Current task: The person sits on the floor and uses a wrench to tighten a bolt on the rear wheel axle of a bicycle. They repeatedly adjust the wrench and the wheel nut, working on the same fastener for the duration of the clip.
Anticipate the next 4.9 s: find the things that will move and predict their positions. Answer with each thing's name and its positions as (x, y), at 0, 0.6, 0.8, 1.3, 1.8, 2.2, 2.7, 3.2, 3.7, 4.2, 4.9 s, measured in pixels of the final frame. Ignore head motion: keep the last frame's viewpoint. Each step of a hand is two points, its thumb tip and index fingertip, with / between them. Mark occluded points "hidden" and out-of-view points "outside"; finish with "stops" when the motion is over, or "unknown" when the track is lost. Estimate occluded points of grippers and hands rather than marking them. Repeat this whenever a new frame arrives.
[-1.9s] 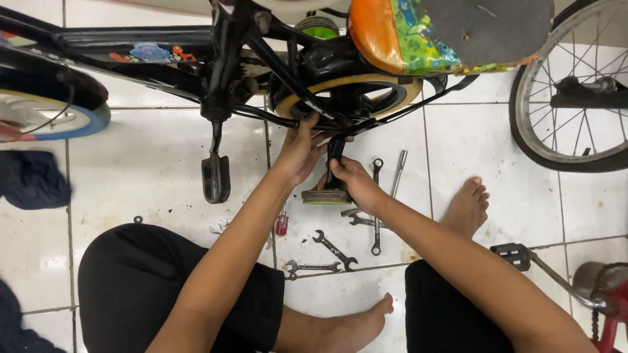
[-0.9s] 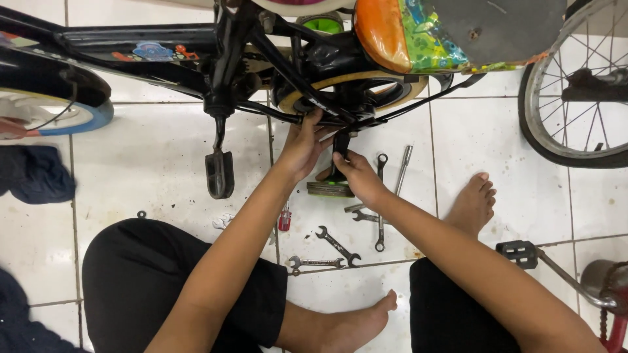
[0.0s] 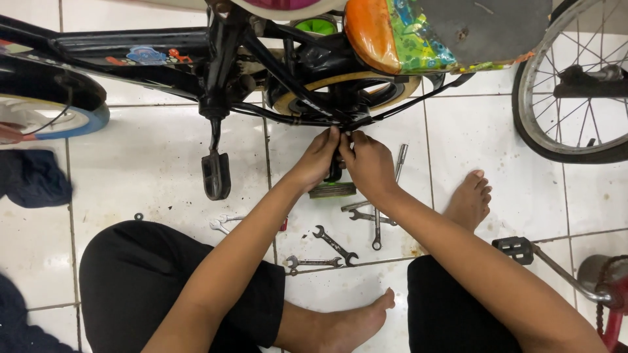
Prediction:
left hand: (336, 124)/(352, 138) (334, 125)/(348, 142) (335, 125)/(350, 147) (334, 124)/(348, 151) (334, 124)/(345, 145) (335, 126)/(348, 144) (335, 124)/(349, 142) (335, 125)/(347, 143) (335, 123)/(349, 153) (335, 124)/(347, 141) (334, 124)/(350, 134)
right hand: (345, 137)/(351, 146) (344, 136)/(347, 147) (344, 138)/(357, 140) (346, 136)/(356, 145) (341, 138)/(353, 145) (347, 133)/(343, 152) (346, 132)/(342, 151) (342, 133)/(344, 149) (354, 141)/(343, 128) (344, 135)/(346, 149) (360, 136)/(359, 157)

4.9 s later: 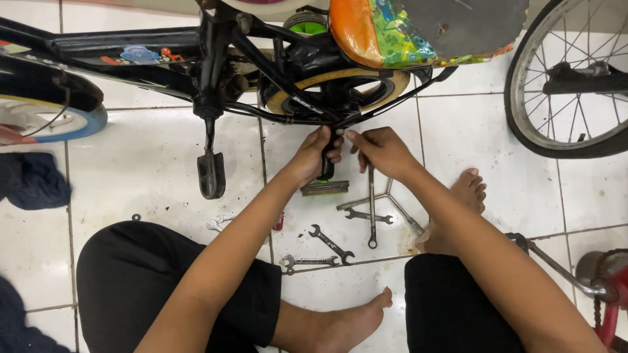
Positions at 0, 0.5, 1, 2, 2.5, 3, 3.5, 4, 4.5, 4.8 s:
offset ring wrench: (372, 200) (374, 189) (391, 168) (407, 134) (377, 142) (394, 149) (404, 145) (403, 138) (405, 129) (383, 140)
right hand: (351, 134)/(351, 155) (368, 175)/(367, 179) (384, 163)/(375, 166) (393, 138)/(382, 136) (382, 147)/(371, 146) (390, 156)/(376, 154) (395, 149)/(387, 155) (387, 143)/(382, 155) (395, 139)/(385, 138) (390, 145)/(377, 140)

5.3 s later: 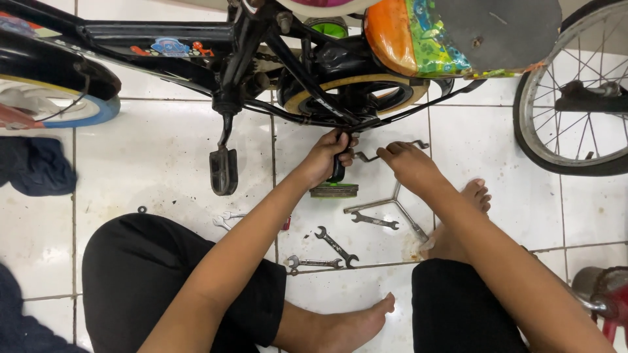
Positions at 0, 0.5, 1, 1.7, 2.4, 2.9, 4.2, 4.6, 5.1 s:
offset ring wrench: (392, 152) (423, 163) (417, 158) (424, 138) (406, 148) (410, 153) (422, 138) stops
right hand: (396, 159)/(380, 153) (411, 164)/(398, 162) (402, 158)/(395, 171) (410, 143)/(403, 147) (401, 152)/(389, 152) (402, 158)/(387, 157) (404, 146)/(399, 155) (400, 150)/(399, 154) (379, 149)/(403, 149)

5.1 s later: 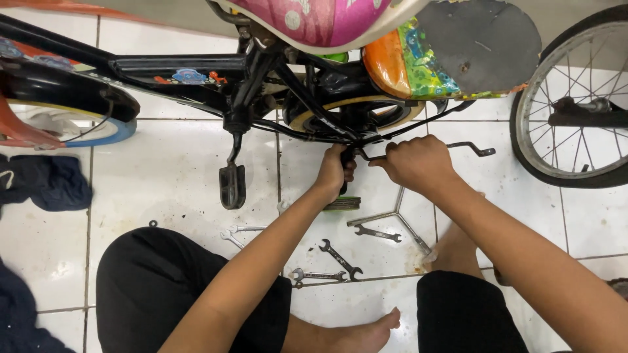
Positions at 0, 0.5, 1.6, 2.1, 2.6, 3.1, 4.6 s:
offset ring wrench: (424, 151) (421, 153) (419, 152) (418, 168) (439, 170) (421, 165) (424, 149)
right hand: (380, 163)/(403, 163) (379, 162)/(406, 166) (375, 164)/(403, 168) (381, 169)/(395, 171) (399, 172)/(415, 174) (391, 167)/(398, 176) (368, 158)/(403, 166)

